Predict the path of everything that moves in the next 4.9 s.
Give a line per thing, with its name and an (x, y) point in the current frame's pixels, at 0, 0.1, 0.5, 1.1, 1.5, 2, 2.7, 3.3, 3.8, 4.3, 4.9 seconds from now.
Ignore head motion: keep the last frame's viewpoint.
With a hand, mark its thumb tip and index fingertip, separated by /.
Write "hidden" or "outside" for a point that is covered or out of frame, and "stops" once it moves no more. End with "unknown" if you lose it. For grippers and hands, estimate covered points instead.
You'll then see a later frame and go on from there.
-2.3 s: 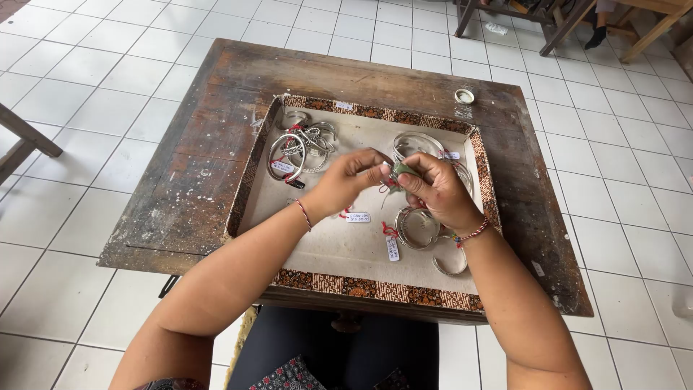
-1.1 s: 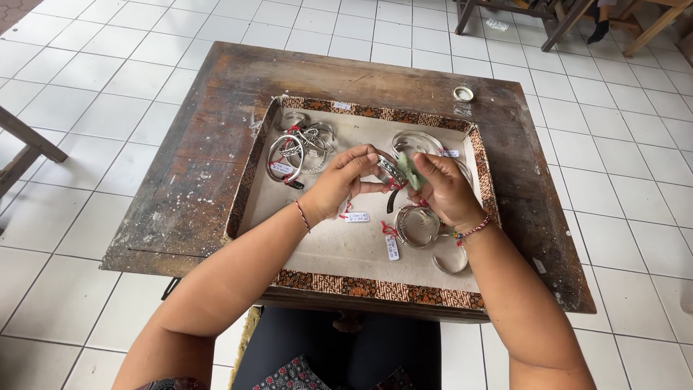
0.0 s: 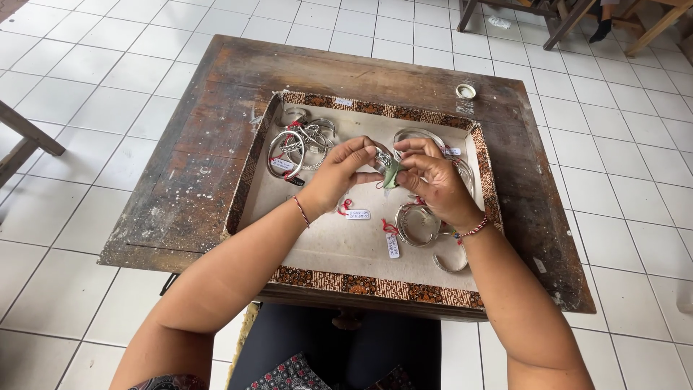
green polishing cloth: (391, 175) (387, 175) (390, 174) (387, 179) (396, 172) (397, 168) (401, 157) (398, 162) (412, 163) (425, 149) (428, 152)
silver bracelet with red string and tag: (382, 159) (383, 156) (383, 160) (383, 171) (382, 156) (382, 153) (391, 173) (380, 155) (382, 155) (401, 139) (402, 151)
left hand: (374, 148)/(377, 158) (378, 152)/(381, 161) (378, 152)/(379, 163) (391, 173)/(383, 178) (372, 144)/(390, 148) (375, 145)/(382, 138) (390, 172)/(388, 168) (379, 152)/(379, 156) (369, 143)/(378, 149) (383, 153)/(383, 156) (379, 154)/(391, 142)
right hand: (394, 176)/(393, 176) (391, 179)/(390, 179) (393, 177)/(391, 179) (391, 181)/(392, 184) (400, 173)/(401, 176) (402, 168)/(400, 176) (404, 162)/(402, 162) (393, 170)/(397, 157) (419, 161)/(411, 161) (432, 146)/(424, 147) (434, 149)/(425, 147)

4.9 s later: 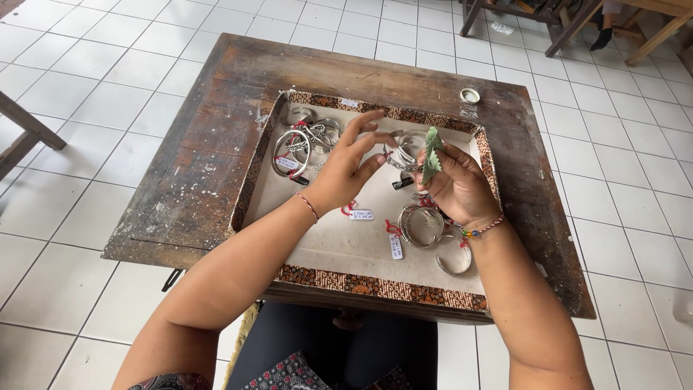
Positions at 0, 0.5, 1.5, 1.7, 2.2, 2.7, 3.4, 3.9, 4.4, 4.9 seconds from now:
green polishing cloth: (432, 154) (421, 149) (398, 182) (396, 184) (402, 174) (399, 179) (408, 183) stops
silver bracelet with red string and tag: (406, 153) (400, 174) (392, 171) stops
left hand: (384, 154)/(396, 143) (389, 170)/(390, 172) (386, 171)/(391, 174) (388, 171)/(392, 175) (389, 166)/(392, 165) (393, 170)/(395, 170) (396, 178)/(395, 182) (394, 175)/(396, 180) (395, 179)/(400, 182) (387, 170)/(392, 180)
right hand: (438, 151)/(429, 149) (431, 148)/(420, 149) (403, 163)/(406, 183) (400, 168)/(405, 184) (420, 152)/(416, 160) (402, 168)/(402, 172) (407, 169)/(411, 181) (404, 168)/(406, 182) stops

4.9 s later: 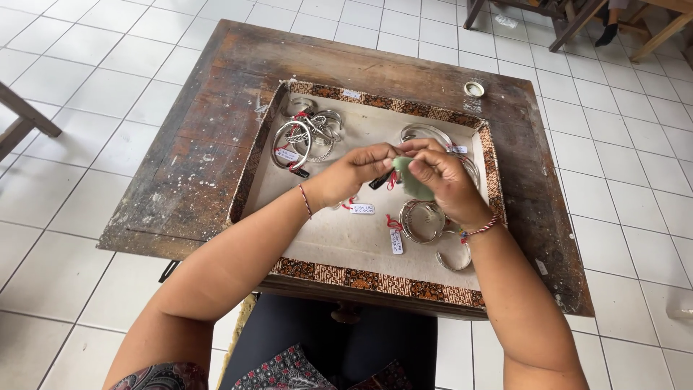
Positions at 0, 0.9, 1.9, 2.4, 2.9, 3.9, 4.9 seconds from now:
left hand: (391, 163)/(396, 173) (398, 176)/(397, 183) (392, 159)/(394, 166) (393, 158)/(396, 170) (390, 158)/(403, 161) (401, 162)/(400, 165) (398, 164)/(390, 175)

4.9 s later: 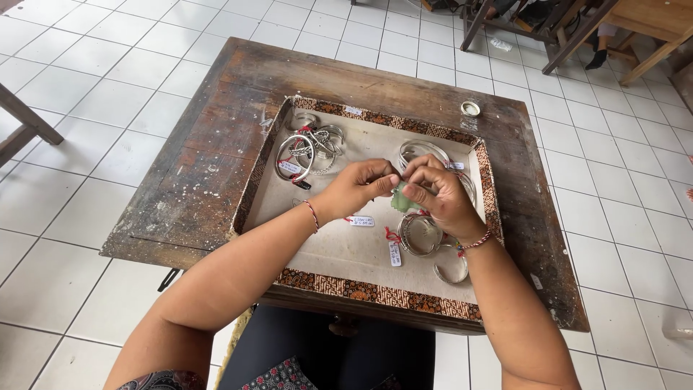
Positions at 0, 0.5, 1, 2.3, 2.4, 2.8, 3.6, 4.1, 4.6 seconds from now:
silver bracelet with red string and tag: (398, 184) (396, 183) (387, 176) (404, 184) (405, 184) (403, 184) (396, 179) (396, 180) (399, 189)

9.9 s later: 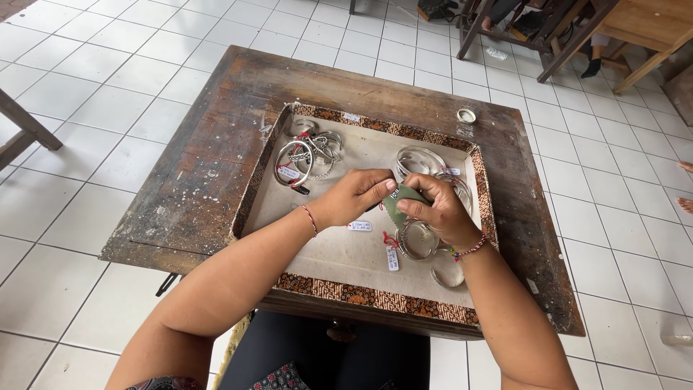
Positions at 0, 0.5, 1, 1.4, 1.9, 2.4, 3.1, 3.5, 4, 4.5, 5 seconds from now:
left hand: (392, 182)/(384, 198) (389, 189)/(399, 192) (391, 184)/(396, 191) (391, 178)/(382, 195) (389, 177)/(378, 194) (386, 180)/(395, 189) (392, 186)/(395, 195) (393, 188)/(384, 201) (392, 180)/(388, 189) stops

